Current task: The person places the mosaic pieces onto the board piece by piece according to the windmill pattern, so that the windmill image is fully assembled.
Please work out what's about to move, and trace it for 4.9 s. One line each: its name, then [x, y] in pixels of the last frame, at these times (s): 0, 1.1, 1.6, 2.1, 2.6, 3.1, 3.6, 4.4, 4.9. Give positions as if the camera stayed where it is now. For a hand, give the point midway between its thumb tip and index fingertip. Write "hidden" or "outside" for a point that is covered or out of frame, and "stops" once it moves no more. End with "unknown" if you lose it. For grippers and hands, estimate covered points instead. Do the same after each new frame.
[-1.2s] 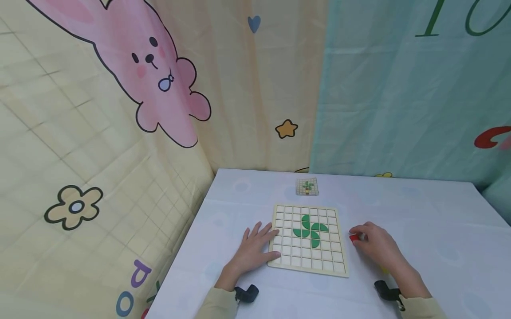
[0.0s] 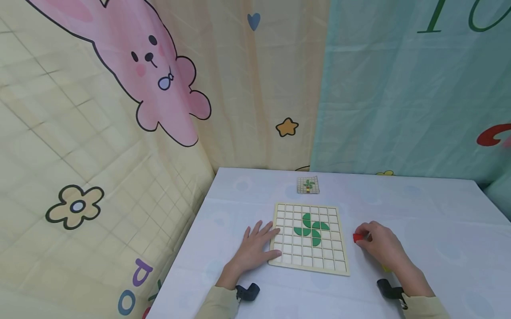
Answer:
red square mosaic tile: [358, 237] [357, 239] [355, 238] [349, 237] [341, 236] [330, 235] [320, 236] [307, 240] [307, 241]
right hand: [357, 241] [357, 241] [355, 240] [350, 239] [340, 238] [328, 237] [319, 237] [307, 241] [307, 242]

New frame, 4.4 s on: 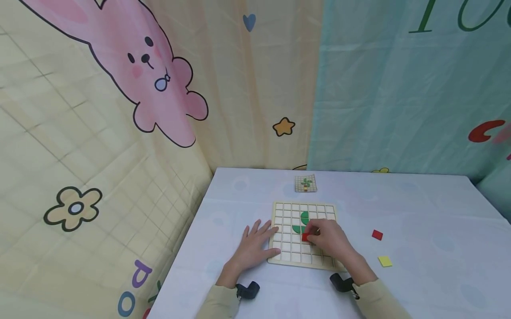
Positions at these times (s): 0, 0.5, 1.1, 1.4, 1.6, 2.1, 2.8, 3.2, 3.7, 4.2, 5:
right hand: [305, 239] [305, 240] [306, 236] [315, 231] [321, 229] [343, 229] [370, 239] [379, 250] [383, 261] [382, 265] [379, 260]

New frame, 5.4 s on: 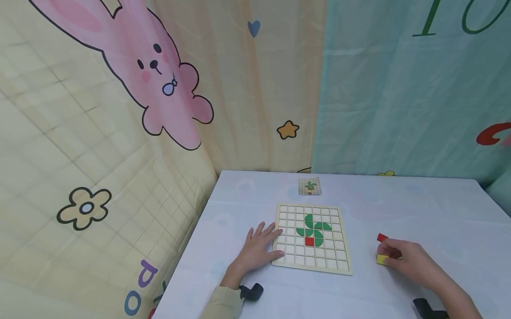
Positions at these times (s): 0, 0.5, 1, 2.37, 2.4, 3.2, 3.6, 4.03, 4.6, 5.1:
yellow square mosaic tile: [382, 260] [373, 254] [365, 250] [332, 243] [331, 243] [315, 245] [310, 248] stops
right hand: [379, 260] [371, 254] [363, 251] [331, 242] [330, 242] [314, 245] [309, 248] [308, 250] [308, 251] [316, 244]

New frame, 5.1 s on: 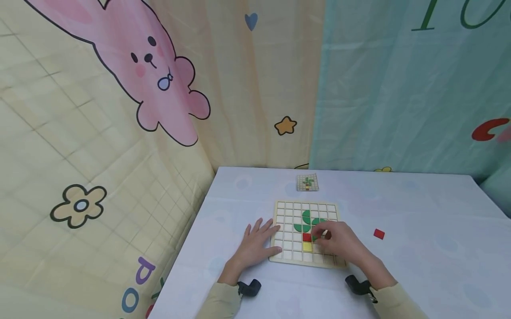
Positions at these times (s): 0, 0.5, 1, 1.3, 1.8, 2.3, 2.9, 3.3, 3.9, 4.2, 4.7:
right hand: [313, 240] [330, 232] [348, 227] [359, 227] [369, 228] [376, 232] [379, 236] [379, 237] [377, 236] stops

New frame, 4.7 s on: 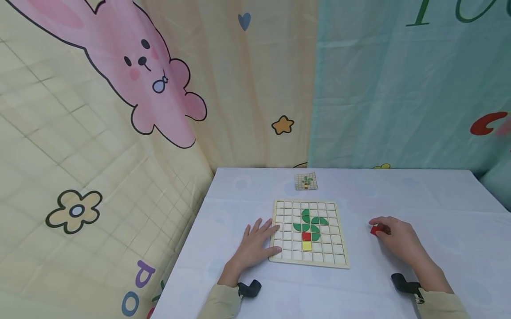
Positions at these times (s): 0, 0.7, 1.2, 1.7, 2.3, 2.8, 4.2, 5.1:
red square mosaic tile: [375, 230] [372, 230] [363, 229] [354, 231] [339, 235] [330, 240] [308, 250] [307, 256]
right hand: [374, 231] [370, 230] [361, 230] [352, 231] [337, 236] [326, 241] [305, 251] [305, 256]

